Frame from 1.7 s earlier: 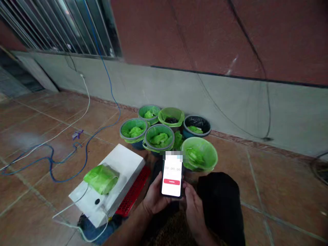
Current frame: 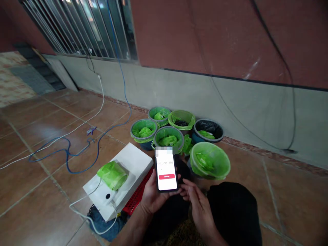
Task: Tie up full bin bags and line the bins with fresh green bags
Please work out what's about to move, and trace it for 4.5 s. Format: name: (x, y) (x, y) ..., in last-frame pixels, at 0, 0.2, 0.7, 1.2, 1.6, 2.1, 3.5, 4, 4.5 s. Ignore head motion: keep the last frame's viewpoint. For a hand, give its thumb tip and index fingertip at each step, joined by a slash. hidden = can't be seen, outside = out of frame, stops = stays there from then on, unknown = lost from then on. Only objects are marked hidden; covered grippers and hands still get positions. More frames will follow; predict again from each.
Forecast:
black smartphone: (166, 169) (153, 167) (140, 170) (143, 170) (144, 170) (144, 169) (139, 169) (137, 167) (137, 167)
left hand: (157, 170)/(172, 167) (143, 169)/(158, 166) (131, 173)/(144, 170) (134, 173)/(144, 169) (136, 173)/(147, 170) (137, 171)/(146, 169) unknown
right hand: (190, 185)/(182, 180) (172, 177)/(166, 175) (149, 170)/(147, 176) (150, 169)/(148, 173) (152, 169)/(150, 175) (152, 168)/(150, 175) (144, 166)/(143, 174) unknown

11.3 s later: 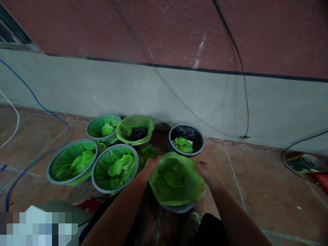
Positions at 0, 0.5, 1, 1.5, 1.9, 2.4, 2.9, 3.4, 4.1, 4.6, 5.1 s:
green bin bag with white drawstring: (176, 180) (174, 178) (175, 178) (175, 178) (177, 181) (175, 185) (175, 190) (171, 186) (169, 189) (171, 186) (173, 189)
left hand: (160, 158)/(160, 165) (153, 157)/(155, 156) unknown

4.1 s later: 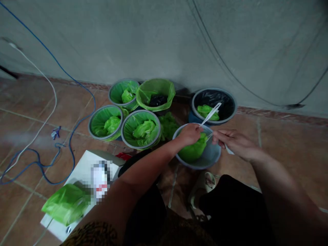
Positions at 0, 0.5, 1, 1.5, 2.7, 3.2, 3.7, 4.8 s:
right hand: (212, 132)/(215, 144) (226, 121)/(229, 130) (209, 122)/(207, 130) (220, 117)/(214, 122) (206, 134)/(205, 140) (207, 135)/(200, 136) unknown

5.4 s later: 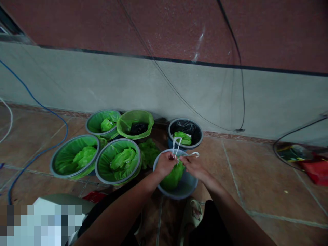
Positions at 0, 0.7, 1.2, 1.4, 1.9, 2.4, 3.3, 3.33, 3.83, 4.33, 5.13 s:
left hand: (178, 162)/(177, 161) (174, 151)/(177, 155) (174, 153)/(177, 160) (176, 154)/(178, 162) (180, 158)/(178, 164) (175, 160)/(176, 163) (179, 153)/(178, 159) (179, 153)/(178, 158) (176, 159)/(179, 159) stops
right hand: (180, 157)/(183, 166) (182, 155)/(183, 159) (183, 151)/(181, 157) (185, 150)/(182, 154) (187, 146)/(187, 152) (197, 141)/(195, 147) (178, 156)/(178, 162) (179, 156)/(178, 162) (184, 161)/(181, 163) (177, 160)/(176, 161) (180, 159)/(179, 163)

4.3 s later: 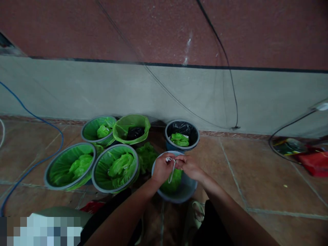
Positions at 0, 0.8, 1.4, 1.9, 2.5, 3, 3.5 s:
left hand: (172, 161)/(176, 159) (173, 162)/(173, 164) (166, 165)/(169, 159) unknown
right hand: (174, 163)/(173, 163) (177, 161)/(177, 166) (181, 163)/(181, 166) (177, 178)/(168, 166) (180, 169)/(179, 171) (183, 174)/(186, 179) (181, 179)/(176, 168)

